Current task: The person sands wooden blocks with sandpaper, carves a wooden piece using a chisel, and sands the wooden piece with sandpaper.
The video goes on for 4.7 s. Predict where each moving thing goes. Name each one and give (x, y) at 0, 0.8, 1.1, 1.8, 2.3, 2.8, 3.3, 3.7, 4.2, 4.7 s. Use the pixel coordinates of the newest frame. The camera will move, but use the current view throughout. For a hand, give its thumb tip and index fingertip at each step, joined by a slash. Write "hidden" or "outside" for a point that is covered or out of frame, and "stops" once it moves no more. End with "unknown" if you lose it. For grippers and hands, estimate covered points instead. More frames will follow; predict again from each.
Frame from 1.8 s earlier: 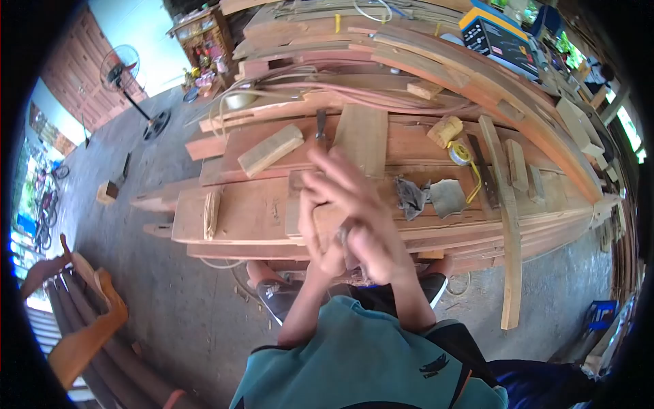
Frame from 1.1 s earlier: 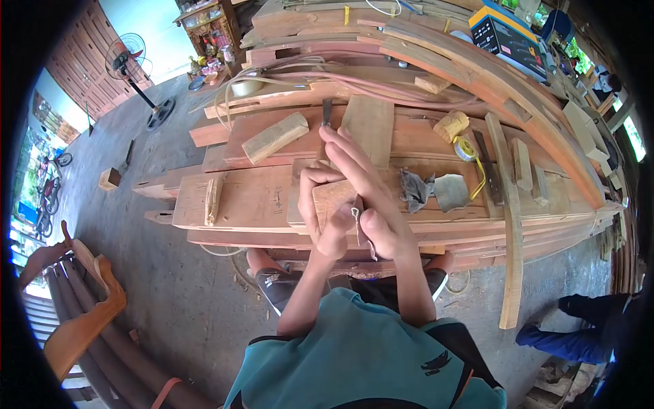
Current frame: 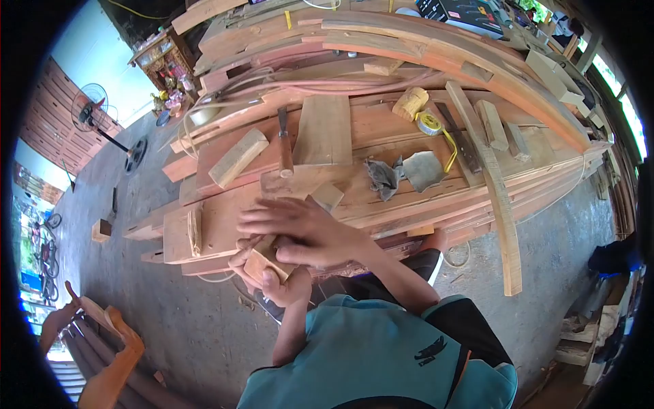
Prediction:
long wooden block: (291, 235) (287, 236) (293, 237) (288, 247) (286, 246) (318, 208) (323, 199) (352, 181) (334, 203) (342, 201)
folded reddish sandpaper: (284, 243) (389, 138) (378, 123) stops
crumpled gray sandpaper: (383, 177) (389, 155) (414, 121) (329, 193) (331, 193) (338, 183) (356, 167) (305, 211) (402, 157) (348, 233)
left hand: (257, 268)/(252, 244) (233, 272)/(236, 259) (246, 277)/(241, 266) (224, 268)/(246, 260) (246, 267)/(253, 257) (270, 215)/(275, 210) (302, 230)/(285, 212) (296, 232)/(283, 213) (303, 240)/(285, 217) (301, 236)/(282, 215)
right hand: (281, 239)/(262, 213) (390, 158)/(396, 144) (419, 114)/(415, 106) (322, 196)/(315, 176) (336, 202)/(327, 185) (336, 199)/(337, 179) (355, 175)/(361, 154) (305, 222)/(298, 212) (401, 142)/(394, 142) (281, 223)/(283, 202)

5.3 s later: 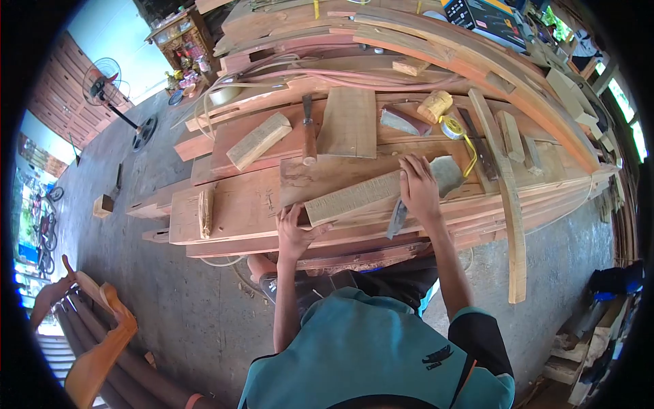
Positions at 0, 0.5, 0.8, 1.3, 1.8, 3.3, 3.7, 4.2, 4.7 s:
long wooden block: (360, 196) (363, 193) (359, 190) (351, 198) (351, 197) (246, 217) (245, 218) (240, 228) (240, 228)
crumpled gray sandpaper: (398, 217) (363, 207) (325, 197) (378, 172) (389, 174) (401, 180) stops
flat wooden board: (348, 122) (348, 122) (348, 122) (348, 122) (348, 122) (348, 118) (397, 92) (254, 170) (259, 185)
left hand: (328, 227)/(305, 204) (314, 228)/(299, 207) (313, 224)/(297, 203) (322, 225)/(301, 207) (324, 223)/(301, 204) (254, 261)/(230, 256) (255, 252)/(222, 249) (299, 215)/(243, 186) (226, 199)/(226, 189)
right hand: (403, 176)/(402, 160) (299, 223)/(284, 203) (345, 158)/(325, 131) (378, 172)/(381, 166) (388, 176)/(390, 162) (369, 151)/(358, 139) (447, 105)/(446, 90) (258, 219)/(244, 188) (308, 151)/(297, 144)

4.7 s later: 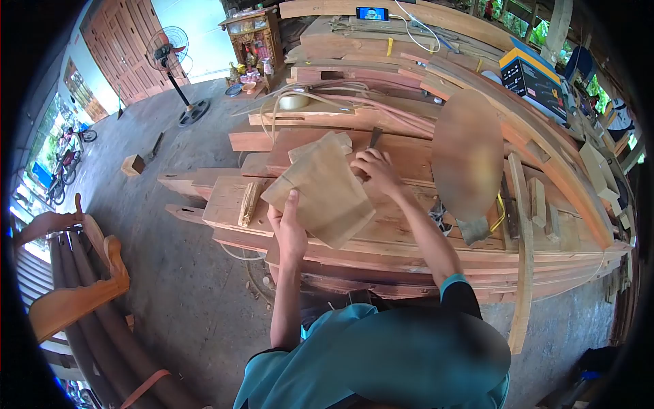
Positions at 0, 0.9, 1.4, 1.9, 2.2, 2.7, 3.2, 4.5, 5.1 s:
flat wooden board: (321, 191) (372, 196) (394, 197) (390, 189) (390, 187) (390, 190) (390, 192) (426, 205) (399, 200)
wooden-handled chisel: (369, 153) (507, 124) (461, 129) (524, 129) (518, 139) (615, 108) (538, 138) (519, 169) (510, 170)
left hand: (293, 193)/(295, 184) (351, 183)/(353, 179) (379, 191)/(379, 189) (371, 185)/(369, 167) (390, 177)/(383, 163) (387, 180)/(382, 178) (387, 185)/(384, 181) (424, 202)/(419, 195) (398, 190)/(393, 181)
right hand: (364, 176)/(356, 166) (594, 101)/(568, 59) (562, 76)/(529, 34) (601, 85)/(582, 59) (584, 100)/(557, 74) unknown

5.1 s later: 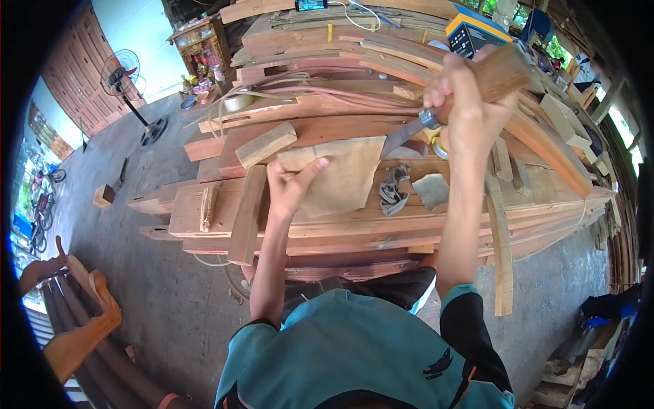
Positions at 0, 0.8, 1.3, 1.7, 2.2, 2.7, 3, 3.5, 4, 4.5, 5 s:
flat wooden board: (337, 175) (326, 164) (328, 162) (320, 143) (320, 173) (322, 171) (321, 169) (314, 166) stops
wooden-handled chisel: (436, 116) (400, 101) (404, 106) (430, 94) (435, 150) (524, 177) (428, 149) (416, 152) (544, 195) (467, 150) (393, 133)
left hand: (327, 163)/(322, 155) (312, 157)/(308, 152) (314, 157)/(309, 150) (308, 141)/(300, 134) (301, 168)/(294, 162) (301, 167)/(296, 161) (299, 162)/(295, 157) (294, 159)/(288, 154) (302, 160)/(294, 156) (304, 152)/(295, 150) (303, 151)/(295, 146)
right hand: (446, 59)/(476, 55) (396, 51)/(416, 43) (403, 58)/(416, 56) (441, 49)/(455, 54) (454, 119)/(460, 120) (518, 160)/(538, 167) (459, 122)/(479, 120) (434, 118)/(453, 119) (578, 213)/(570, 211) (520, 142)/(524, 147) (401, 93)/(418, 97)

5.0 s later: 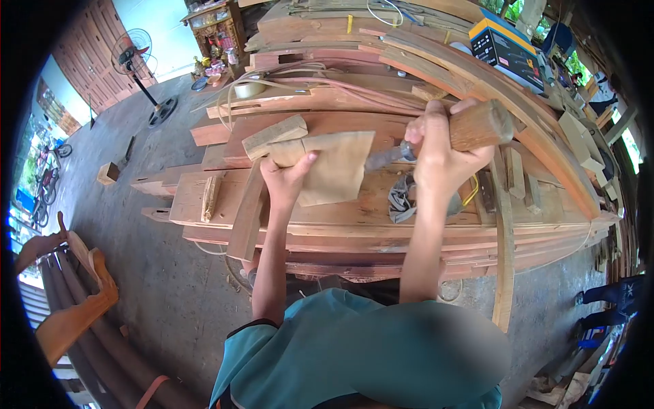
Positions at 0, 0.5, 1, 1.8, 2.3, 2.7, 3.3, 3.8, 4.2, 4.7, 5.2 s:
flat wooden board: (327, 166) (336, 172) (338, 165) (344, 168) (361, 167) (334, 160) (339, 164) (333, 158) (330, 160) stops
wooden-handled chisel: (415, 149) (521, 136) (468, 79) (481, 53) (455, 84) (395, 67) (426, 56) (398, 64) (375, 49) (414, 55) (371, 79)
left hand: (313, 152)/(305, 145) (323, 167)/(318, 161) (326, 154)/(323, 147) (335, 163)/(330, 155) (359, 162)/(353, 155) (329, 154)/(324, 150) (326, 153)/(321, 146) (316, 145)/(300, 140) (338, 152)/(327, 132) (334, 157)/(322, 134) (341, 153)/(323, 139)
right hand: (429, 105)/(448, 113) (562, 81)/(577, 94) outside outside (464, 6)/(481, 12) outside outside (395, 2)/outside outside (410, 4)/(417, 12) outside

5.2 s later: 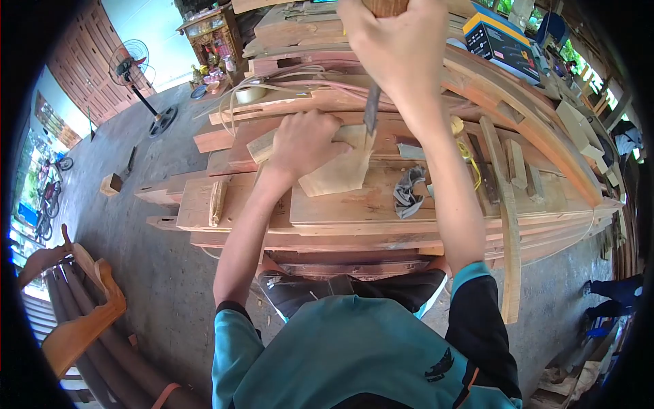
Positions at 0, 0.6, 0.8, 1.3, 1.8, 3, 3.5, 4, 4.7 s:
flat wooden board: (337, 162) (371, 133) (350, 158) (347, 160) (343, 157) (346, 165) (355, 162) stops
wooden-handled chisel: (376, 77) (466, 37) (405, 84) (393, 88) (394, 91) (406, 120) (404, 131) (397, 117) (421, 121)
left hand: (347, 151)/(329, 137) (384, 121)/(368, 99) (364, 136)/(350, 121) (355, 138)/(344, 123) (353, 142)/(344, 128) (358, 145)/(343, 130) (371, 155)/(357, 137) (366, 147)/(358, 133) (363, 160)/(351, 139)
right hand: outside outside (407, 33)/(416, 27) (381, 26)/(390, 22) (402, 4)/(408, 10) (431, 63)/(442, 55) (418, 60)/(426, 54) (391, 43)/(403, 42) (442, 57)/(454, 53)

